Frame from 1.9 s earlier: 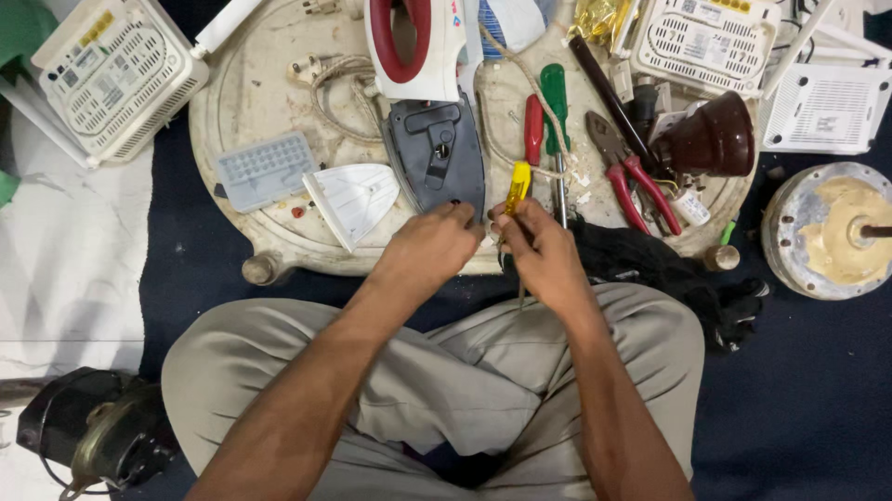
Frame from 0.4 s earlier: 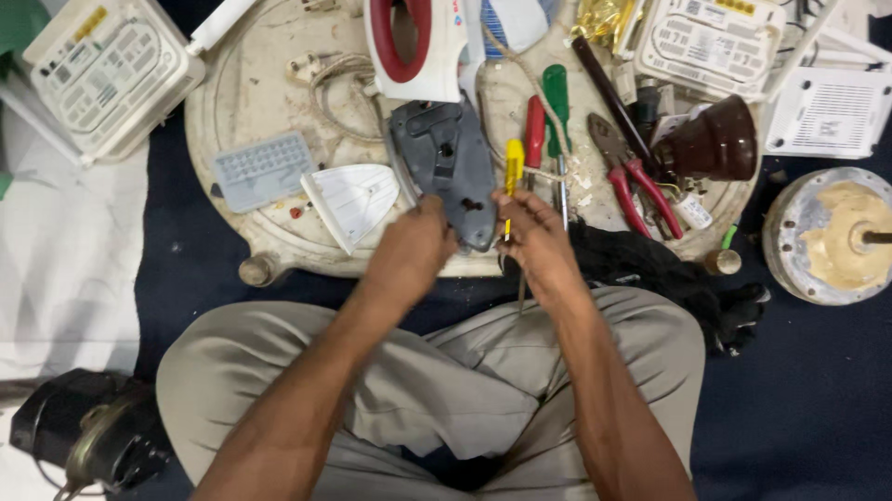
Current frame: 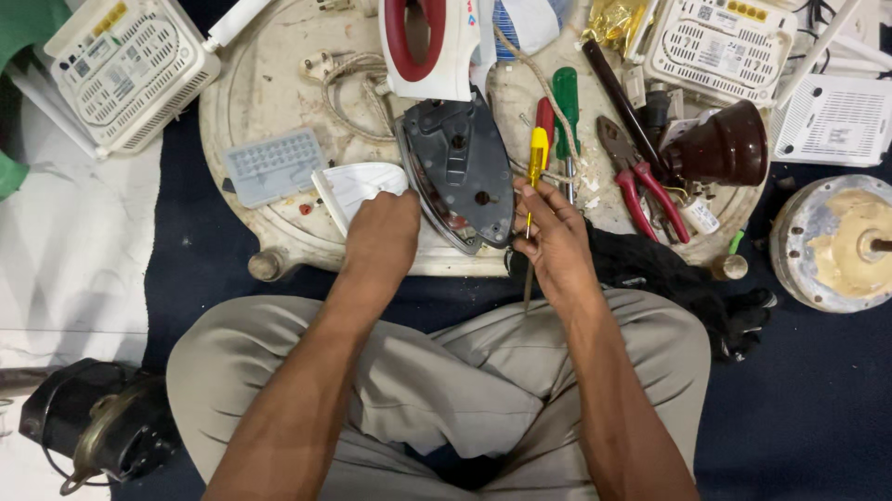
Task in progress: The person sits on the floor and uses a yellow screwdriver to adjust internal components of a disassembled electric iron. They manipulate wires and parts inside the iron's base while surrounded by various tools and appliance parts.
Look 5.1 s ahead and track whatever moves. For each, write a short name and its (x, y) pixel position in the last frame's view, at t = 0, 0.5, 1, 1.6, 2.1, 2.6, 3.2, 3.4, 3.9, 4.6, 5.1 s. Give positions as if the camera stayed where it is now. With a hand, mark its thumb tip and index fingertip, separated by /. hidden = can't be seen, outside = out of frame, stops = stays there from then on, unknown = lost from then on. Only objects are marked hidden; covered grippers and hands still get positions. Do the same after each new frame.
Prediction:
yellow screwdriver: (537, 164) (536, 157) (534, 158) (521, 168) (545, 162) (538, 161) (533, 180) (531, 187) (507, 223) (491, 225) (522, 199)
red and white iron housing: (435, 42) (435, 42) (435, 42) (435, 42) (435, 42) (435, 42) (435, 42) (434, 36) (448, 61) (447, 61) (452, 52)
dark grey iron cover plate: (460, 164) (461, 162) (458, 163) (460, 165) (469, 163) (479, 115) (490, 108) (494, 111) (511, 148) (517, 184) (531, 151)
metal iron soleplate with wiring: (446, 225) (446, 225) (446, 225) (446, 225) (446, 225) (446, 225) (467, 203) (457, 212) (443, 247) (452, 236) (472, 211)
left hand: (403, 214)/(406, 211) (391, 216)/(393, 215) (395, 216)/(397, 218) (435, 179)/(424, 183) (443, 169)/(438, 178) (429, 126)/(437, 129) (446, 149)/(443, 132) (464, 159)/(459, 140) (483, 180)/(519, 169) (399, 162)/(398, 156) (490, 253)/(409, 184)
right hand: (526, 191)/(514, 183) (526, 187)/(517, 181) (524, 185)/(514, 178) (518, 196)/(509, 193) (540, 189)/(523, 184) (530, 188)/(510, 181) (477, 213)/(504, 205) (482, 219)/(507, 214) (464, 261)/(478, 250) (485, 235)/(495, 243) (511, 209)/(510, 206)

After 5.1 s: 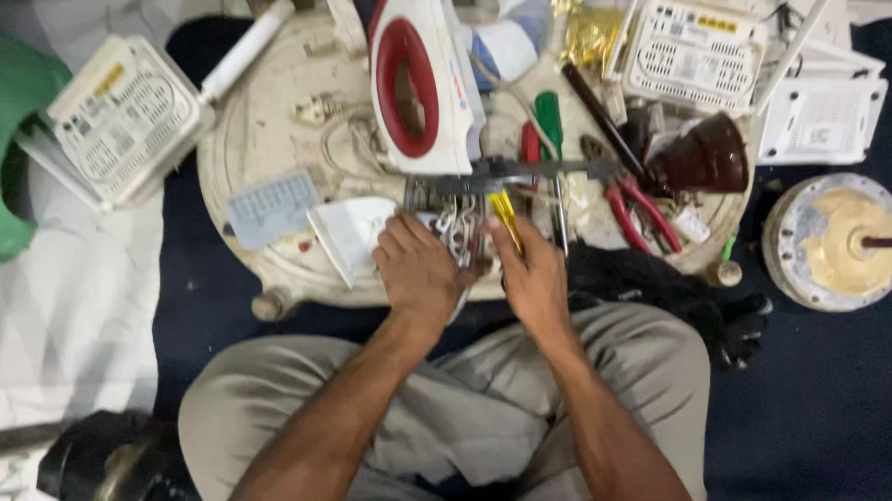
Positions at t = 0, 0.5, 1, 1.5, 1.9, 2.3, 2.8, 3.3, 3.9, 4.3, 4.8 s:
yellow screwdriver: (506, 218) (504, 207) (544, 197) (549, 224) (529, 222) (536, 212) (523, 215) (522, 208) (443, 166) (441, 174) (443, 180)
red and white iron housing: (425, 88) (424, 81) (433, 90) (440, 102) (441, 103) (444, 106) (444, 108) (438, 106) stops
dark grey iron cover plate: (509, 174) (515, 175) (554, 155) (560, 181) (563, 187) (567, 188) (569, 190) (558, 191) stops
metal iron soleplate with wiring: (457, 234) (461, 226) (475, 237) (482, 248) (481, 253) (476, 258) (458, 268) stops
thin metal rod tool: hidden hidden (523, 291) (523, 297) (524, 315) (525, 307) (525, 311) (521, 310) (522, 290) (521, 312) hidden
left hand: (481, 271)/(397, 211) (487, 257)/(425, 223) (489, 290)/(436, 216) (497, 300)/(449, 219) (483, 295)/(449, 224) (471, 283)/(452, 224) (442, 221)/(455, 214) (497, 215)/(509, 178) (441, 166)/(430, 142) (443, 172)/(427, 147) (454, 184)/(444, 169)
right hand: (496, 229)/(496, 225) (501, 225)/(487, 230) (547, 212)/(524, 199) (542, 222)/(530, 217) (510, 229)/(512, 210) (519, 221)/(516, 202) (506, 224)/(507, 204) (505, 226)/(509, 195) (526, 220)/(521, 212) (501, 235)/(510, 210) (494, 225)/(503, 227)

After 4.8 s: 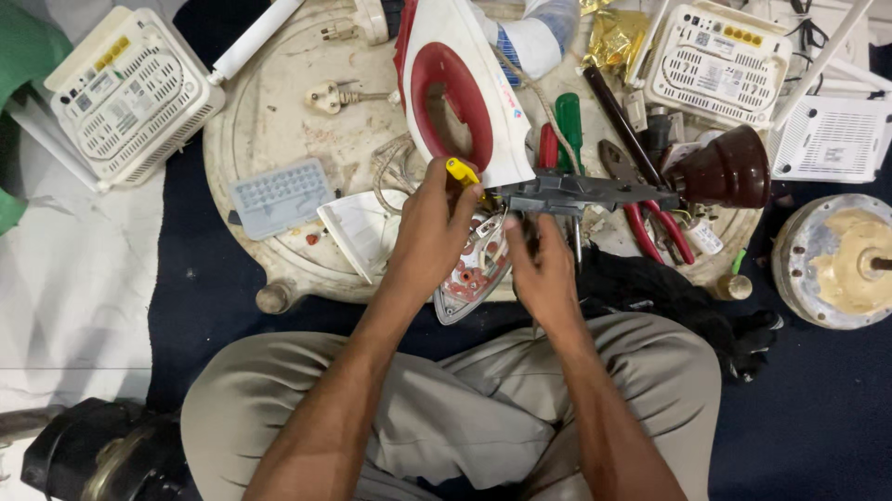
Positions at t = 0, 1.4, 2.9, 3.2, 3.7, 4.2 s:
yellow screwdriver: (466, 178) (474, 189) (494, 211) (476, 189) (459, 200) (561, 262)
red and white iron housing: (463, 95) (473, 113) (466, 112) (471, 104) (479, 111) (476, 116)
dark grey iron cover plate: (583, 193) (574, 163) (589, 157) (596, 132) (573, 115) (577, 121)
metal iron soleplate with wiring: (472, 266) (482, 279) (509, 282) (514, 277) (529, 268) hidden
left hand: (478, 182)/(468, 167) (493, 209)/(471, 171) (515, 236)/(495, 199) (504, 212)/(476, 187) (493, 216)/(465, 186) (527, 260)/(546, 224)
right hand: (512, 226)/(519, 228) (521, 250)/(534, 233) (523, 237)/(539, 208) (525, 235)/(556, 194) (514, 240)/(572, 229) (491, 260)/(556, 221)

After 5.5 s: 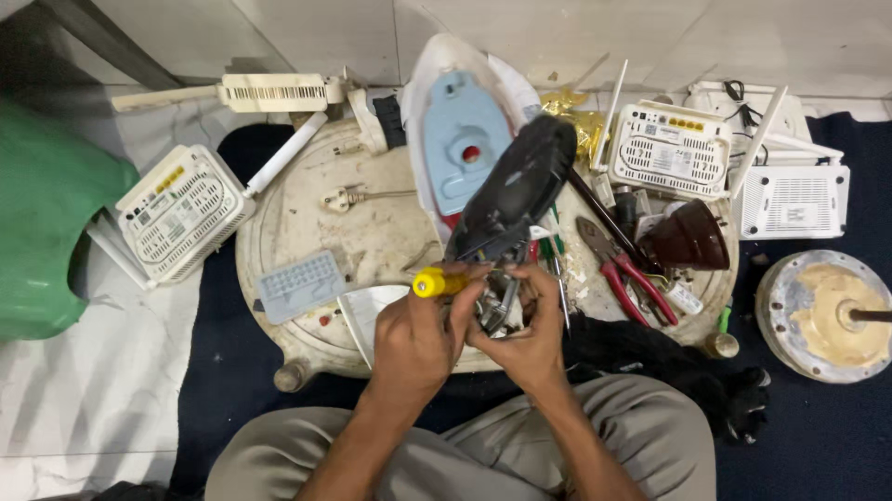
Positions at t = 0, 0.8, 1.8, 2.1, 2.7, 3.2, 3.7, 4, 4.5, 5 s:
yellow screwdriver: (440, 284) (429, 283) (442, 256) (446, 260) (478, 283) (466, 249) (480, 256) (502, 272) (489, 265) (487, 252)
red and white iron housing: (464, 139) (480, 230) (476, 223) stops
dark grey iron cover plate: (516, 188) (383, 215) stops
metal iron soleplate with wiring: (499, 299) (495, 304) (487, 315) (488, 318) (488, 318) (487, 312) (482, 314) stops
left hand: (475, 285)/(451, 268) (457, 296)/(453, 266) (454, 296)/(452, 270) (453, 298)/(451, 274) (470, 305)/(471, 274) (463, 291)/(462, 269) (466, 295)/(472, 263) (475, 300)/(476, 269) (473, 299)/(467, 271) (467, 295)/(464, 266)
right hand: (465, 322)/(513, 268) (464, 316)/(510, 282) (462, 325)/(482, 292) (461, 325)/(482, 295) (463, 324)/(495, 282) (454, 323)/(484, 285) (453, 327)/(485, 286) (455, 328)/(494, 279) (453, 327)/(512, 268) (448, 329)/(481, 284)

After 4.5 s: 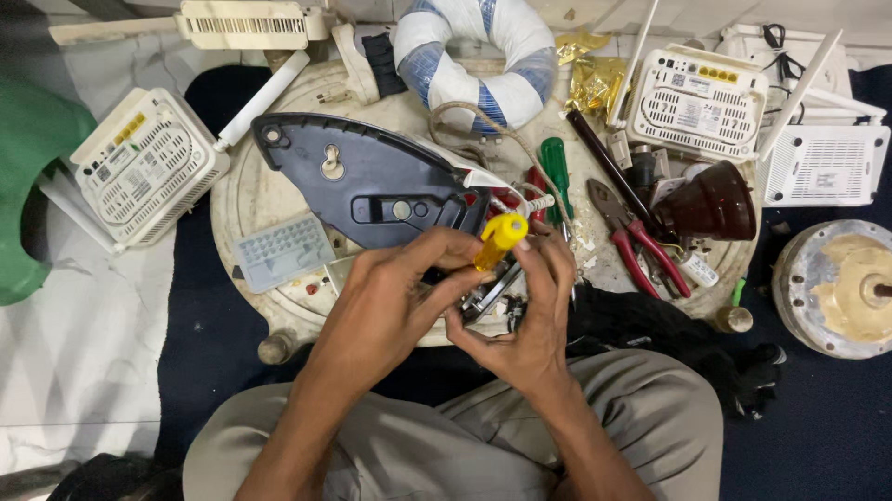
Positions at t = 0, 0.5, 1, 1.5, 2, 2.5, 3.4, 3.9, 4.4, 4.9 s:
yellow screwdriver: (499, 242) (497, 227) (558, 240) (562, 259) (512, 195) (527, 220) (529, 236) (532, 248) (539, 267) (549, 284)
dark grey iron cover plate: (368, 182) (368, 182) (368, 182) (368, 182) (347, 199) (352, 195) (361, 197) (358, 195) (362, 206) (380, 183)
metal iron soleplate with wiring: (492, 295) (486, 296) (482, 305) (488, 301) (500, 297) (500, 303) (500, 310) (499, 311) (501, 319) (516, 328)
left hand: (480, 282)/(473, 249) (474, 277)/(470, 243) (468, 282)/(478, 254) (534, 290)/(541, 207) (497, 236)/(506, 181) (498, 254)/(513, 200) (498, 265)/(514, 215) (505, 277)/(519, 227) (509, 299)/(518, 251) (533, 308)/(526, 263)
right hand: (454, 307)/(525, 246) (449, 309)/(490, 266) (456, 309)/(472, 261) (459, 323)/(478, 266) (466, 311)/(535, 256) (477, 305)/(500, 267) (477, 311)/(501, 262) (478, 311)/(503, 267) (475, 319)/(503, 268) (472, 309)/(512, 276)

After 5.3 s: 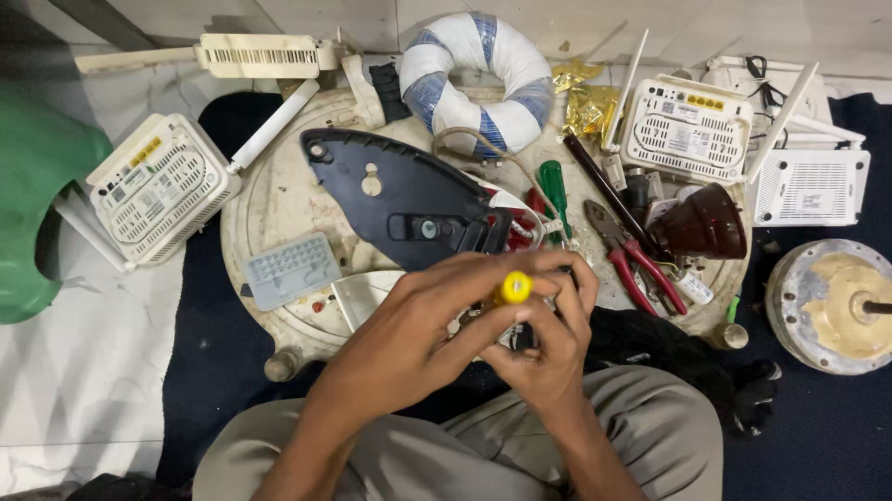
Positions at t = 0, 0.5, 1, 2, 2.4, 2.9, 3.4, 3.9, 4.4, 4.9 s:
yellow screwdriver: (510, 291) (472, 224) (500, 243) (526, 261) (529, 255) (529, 261) (554, 282) (569, 285) (539, 268) (517, 268)
dark grey iron cover plate: (401, 199) (398, 193) (396, 196) (392, 198) (391, 196) (389, 197) (387, 199) (372, 215) (379, 209) (372, 210)
metal iron soleplate with wiring: (513, 334) (509, 313) (502, 317) (504, 320) (502, 320) (502, 321) (506, 330) (499, 333) (508, 319) (496, 319)
left hand: (525, 316)/(544, 267) (477, 260)/(494, 216) (492, 278)/(502, 230) (502, 287)/(523, 241) (500, 286)/(518, 237) (495, 289)/(522, 240) (513, 312)/(544, 261) (534, 313)/(544, 262) (501, 305)/(515, 266) (510, 305)/(503, 271)
right hand: (469, 328)/(506, 292) (483, 313)/(510, 282) (477, 319)/(500, 284) (480, 321)/(502, 288) (479, 320)/(505, 280) (476, 325)/(506, 283) (475, 328)/(516, 278) (461, 341)/(540, 270) (463, 331)/(559, 268) (461, 329)/(530, 282)

